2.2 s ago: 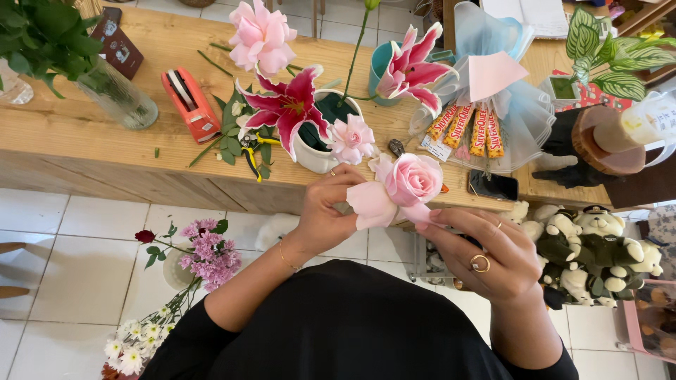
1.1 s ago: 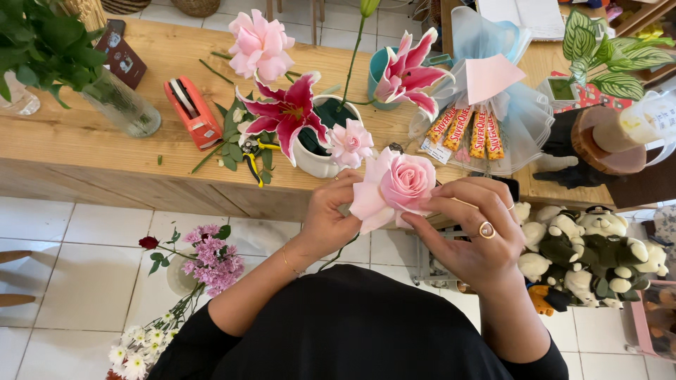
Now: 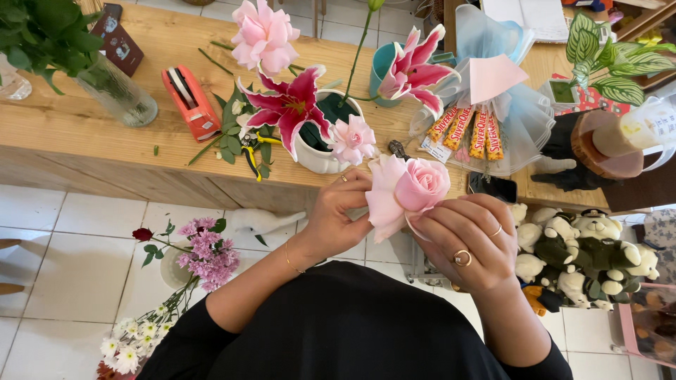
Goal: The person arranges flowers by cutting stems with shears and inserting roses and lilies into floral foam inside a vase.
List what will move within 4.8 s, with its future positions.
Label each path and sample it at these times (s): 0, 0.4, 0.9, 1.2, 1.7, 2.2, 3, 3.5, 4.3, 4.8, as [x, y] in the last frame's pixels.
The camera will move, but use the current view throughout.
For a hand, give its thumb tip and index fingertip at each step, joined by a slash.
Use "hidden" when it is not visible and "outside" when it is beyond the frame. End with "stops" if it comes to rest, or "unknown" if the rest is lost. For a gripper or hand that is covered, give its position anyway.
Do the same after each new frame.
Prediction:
large pale pink rose: [410, 190] [413, 194] [410, 196] [409, 194] [408, 191] [392, 181] [396, 181] [397, 180] [411, 189] [414, 190]
left hand: [388, 207]/[391, 210] [393, 210]/[394, 210] [391, 209]/[394, 211] [391, 208]/[393, 211] [389, 200]/[391, 205] [369, 195]/[372, 199] [386, 204]/[388, 194] [380, 201]/[385, 196] [391, 206]/[389, 208] [393, 205]/[394, 209]
right hand: [416, 220]/[417, 226] [429, 230]/[421, 234] [426, 229]/[416, 237] [434, 234]/[413, 233] [426, 213]/[418, 231] [452, 236]/[462, 241] [405, 204]/[439, 191] [401, 205]/[419, 209] [419, 197]/[427, 214] [421, 198]/[431, 216]

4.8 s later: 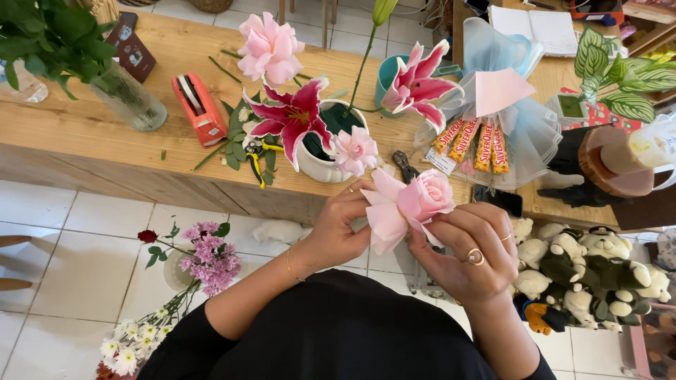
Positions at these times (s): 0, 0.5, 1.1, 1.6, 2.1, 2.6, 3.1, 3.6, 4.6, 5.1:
large pale pink rose: [412, 205] [412, 206] [409, 206] [407, 205] [395, 198] [398, 203] stops
left hand: [392, 219]/[392, 223] [393, 220]/[391, 224] [389, 223]/[386, 224] [387, 220]/[386, 220] [369, 218]/[379, 213] [366, 221]/[370, 226] [374, 218]/[386, 219] [373, 219]/[378, 226] [380, 222]/[384, 220] [378, 214]/[383, 214]
right hand: [419, 214]/[428, 233] [415, 230]/[414, 240] [421, 233]/[410, 242] [422, 225]/[410, 246] [444, 226]/[457, 225] [405, 228]/[432, 221] [406, 222]/[418, 220] [403, 217]/[420, 220] [419, 246]/[402, 242] [432, 236]/[420, 245]

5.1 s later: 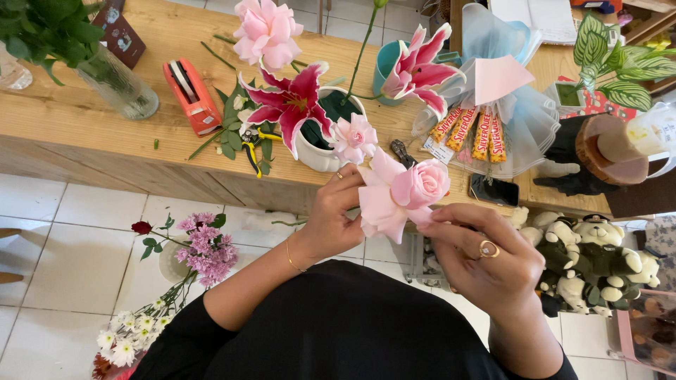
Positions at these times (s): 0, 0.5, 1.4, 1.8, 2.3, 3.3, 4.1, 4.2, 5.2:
left hand: [380, 202]/[386, 202] [388, 200]/[378, 206] [382, 199]/[385, 200] [387, 202]/[386, 207] stops
right hand: [437, 223]/[425, 231] [433, 217]/[444, 207] [418, 208]/[427, 213] [419, 208]/[429, 212] [420, 220]/[427, 218] [431, 221]/[421, 223] [425, 217]/[453, 202] [423, 217]/[451, 201] [415, 207]/[432, 207]

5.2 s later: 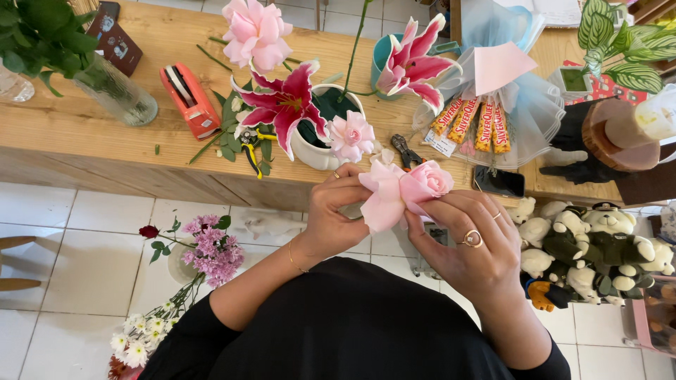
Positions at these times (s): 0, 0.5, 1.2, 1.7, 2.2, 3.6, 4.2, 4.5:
large pale pink rose: [408, 190] [412, 192] [409, 198] [400, 199] [399, 201] [397, 189] stops
left hand: [387, 204]/[384, 204] [396, 209]/[387, 210] [391, 208]/[383, 207] [383, 207]/[375, 206] [380, 206]/[374, 218] [375, 202]/[368, 210] [379, 204]/[374, 212] [386, 206]/[381, 212]
right hand: [410, 206]/[427, 206] [418, 202]/[421, 215] [426, 226]/[418, 227] [456, 254]/[459, 266] [477, 229]/[491, 232] [411, 211]/[418, 215] [406, 209]/[419, 208] [406, 206]/[423, 210]

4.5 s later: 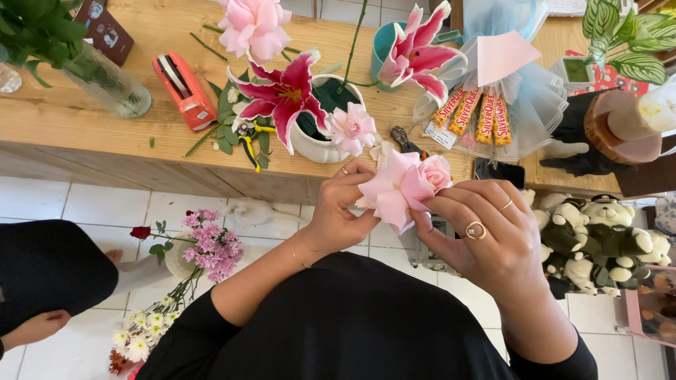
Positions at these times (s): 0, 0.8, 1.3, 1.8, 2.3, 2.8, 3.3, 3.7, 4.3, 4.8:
large pale pink rose: [407, 187] [412, 189] [411, 195] [406, 194] [395, 195] [409, 192] [410, 192] [408, 176] [409, 184] [423, 188]
left hand: [390, 201]/[385, 208] [393, 206]/[390, 213] [388, 207]/[386, 215] [381, 208]/[375, 218] [374, 207]/[370, 214] [385, 206]/[387, 208] [401, 204]/[388, 211] [394, 195]/[403, 177] [394, 207]/[404, 185] [391, 205]/[407, 191]
right hand: [412, 203]/[430, 207] [415, 215]/[427, 213] [421, 225]/[417, 221] [424, 214]/[416, 223] [422, 217]/[421, 229] [456, 212]/[453, 242] [511, 212]/[520, 204] [501, 198]/[513, 199] [514, 187]/[518, 192] [476, 215]/[490, 212]

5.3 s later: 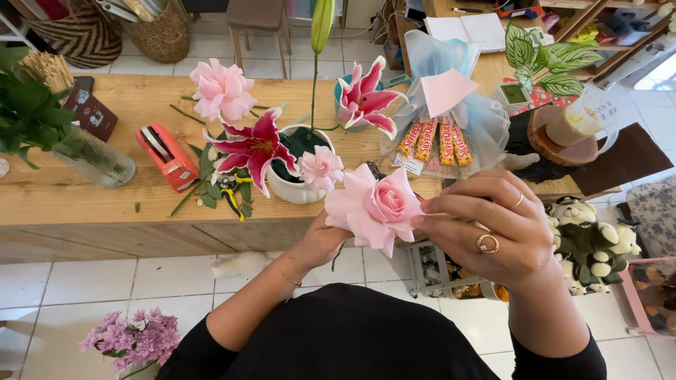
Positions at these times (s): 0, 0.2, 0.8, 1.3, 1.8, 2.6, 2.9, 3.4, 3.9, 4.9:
large pale pink rose: [378, 207] [379, 207] [379, 206] [380, 213] [383, 216] [383, 218] [384, 219] [385, 222] [389, 222] [384, 203]
left hand: [363, 227]/[374, 217] [364, 225]/[375, 215] [367, 221]/[381, 211] [371, 231]/[385, 212] [372, 232]/[387, 213] [372, 233]/[385, 214] [372, 235]/[384, 215] [367, 237]/[376, 216] [364, 236]/[372, 221] [372, 227]/[381, 225]
right hand: [414, 218]/[427, 224] [412, 229]/[417, 227] [400, 234]/[405, 221] [398, 237]/[406, 226] [401, 243]/[406, 231] [414, 246]/[407, 238] [423, 258]/[406, 242] [413, 252]/[402, 247] [449, 241]/[437, 241] [396, 223]/[403, 214]

